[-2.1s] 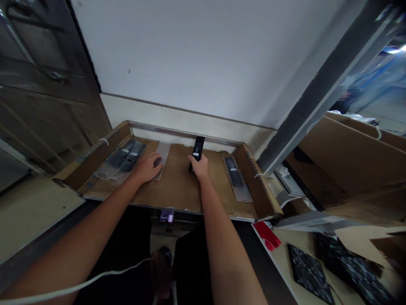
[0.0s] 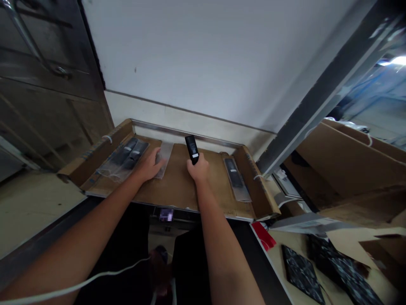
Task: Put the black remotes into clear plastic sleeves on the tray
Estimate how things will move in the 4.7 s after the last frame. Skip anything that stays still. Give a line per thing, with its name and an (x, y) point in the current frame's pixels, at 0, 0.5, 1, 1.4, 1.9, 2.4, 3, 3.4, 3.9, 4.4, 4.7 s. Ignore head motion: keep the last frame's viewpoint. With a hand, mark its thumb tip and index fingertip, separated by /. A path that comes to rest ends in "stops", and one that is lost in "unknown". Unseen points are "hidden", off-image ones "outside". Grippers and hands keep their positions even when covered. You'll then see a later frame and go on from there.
black remote with white label: (193, 151) (188, 154) (194, 153) (206, 154) (195, 151) (207, 154) (203, 151) (207, 152) (195, 151) (220, 153) (218, 153)
right hand: (190, 160)/(195, 158) (187, 161)/(192, 160) (193, 160)/(199, 153) (199, 153)/(205, 152) (193, 158)/(198, 154) (201, 153)/(208, 149) (198, 154)/(201, 156) (200, 154)/(207, 150) (194, 157)/(197, 158) (209, 152)/(210, 157) (208, 152)/(209, 156)

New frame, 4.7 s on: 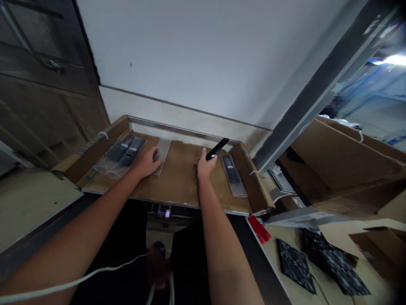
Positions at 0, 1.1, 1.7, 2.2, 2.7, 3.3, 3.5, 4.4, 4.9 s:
black remote with white label: (216, 150) (209, 149) (211, 150) (210, 156) (189, 156) (185, 157) stops
black remote with white label: (230, 169) (230, 169) (230, 169) (230, 169) (230, 169) (229, 170) (219, 170) (208, 173) (203, 173)
clear plastic sleeve: (233, 175) (233, 175) (233, 175) (233, 175) (233, 175) (230, 174) (220, 177) (208, 178) (206, 157)
left hand: (162, 158)/(160, 150) (163, 158)/(161, 152) (167, 164)/(164, 153) (167, 163)/(164, 153) (166, 162)/(163, 153) (161, 156)/(160, 150) (156, 154)/(156, 149) (208, 146)/(200, 163) (211, 129)/(203, 144)
right hand: (205, 149)/(207, 153) (200, 151)/(202, 156) (201, 155)/(211, 153) (205, 163)/(213, 157) (185, 163)/(188, 157) (225, 172)/(233, 169) (214, 175)/(220, 176) (198, 177)/(203, 178) (192, 174)/(197, 171)

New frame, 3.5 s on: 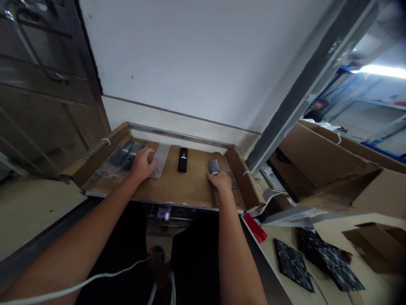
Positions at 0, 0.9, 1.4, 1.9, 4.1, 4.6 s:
black remote with white label: (215, 172) (204, 173) (200, 174) (195, 166) (191, 160) (191, 159)
clear plastic sleeve: (216, 178) (204, 177) (202, 159) (184, 135) hidden (151, 183)
left hand: (156, 158)/(156, 153) (204, 149)/(197, 165) (206, 134)/(199, 147) (166, 101)/(171, 116) unknown
right hand: (210, 176)/(216, 177) (195, 177)/(200, 178) (190, 175)/(195, 172) (189, 172)/(192, 168) (189, 166)/(191, 161) (186, 165)/(185, 165)

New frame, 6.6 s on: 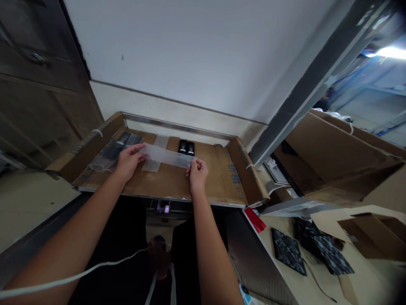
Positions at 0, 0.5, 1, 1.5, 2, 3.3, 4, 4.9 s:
clear plastic sleeve: (168, 157) (168, 158) (169, 158) (181, 156) (176, 153) (171, 152) stops
right hand: (193, 160)/(193, 160) (192, 161)/(191, 163) (196, 160)/(193, 162) (204, 160)/(202, 164) (192, 161)/(195, 156) (182, 162)/(180, 157) (180, 165)/(185, 156) (182, 164)/(185, 161)

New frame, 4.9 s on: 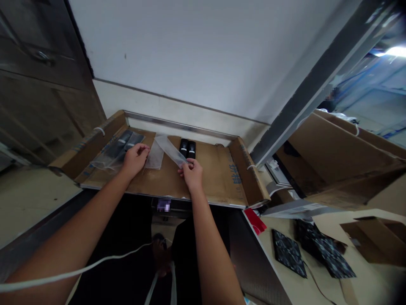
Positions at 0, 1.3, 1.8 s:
clear plastic sleeve: (155, 152) (158, 155) (155, 169)
clear plastic sleeve: (172, 152) (185, 152) (217, 162)
left hand: (148, 150)/(149, 149) (160, 175)/(160, 169) (152, 197)/(155, 195)
right hand: (183, 163)/(186, 160) (202, 162)/(202, 161) (227, 174)/(233, 171)

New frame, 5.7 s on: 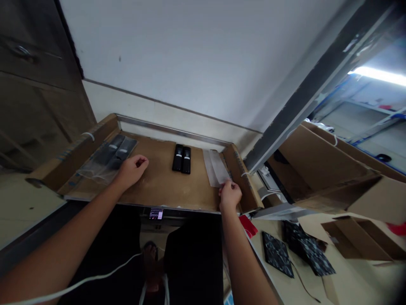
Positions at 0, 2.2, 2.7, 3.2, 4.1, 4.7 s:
black remote in a clear sleeve: (121, 156) (121, 156) (121, 156) (121, 156) (160, 163) (190, 168)
right hand: (229, 180)/(227, 182) (197, 161)/(196, 157) (198, 164)/(196, 163) (197, 163)/(197, 163) (198, 162)/(197, 164) (187, 174)/(186, 173)

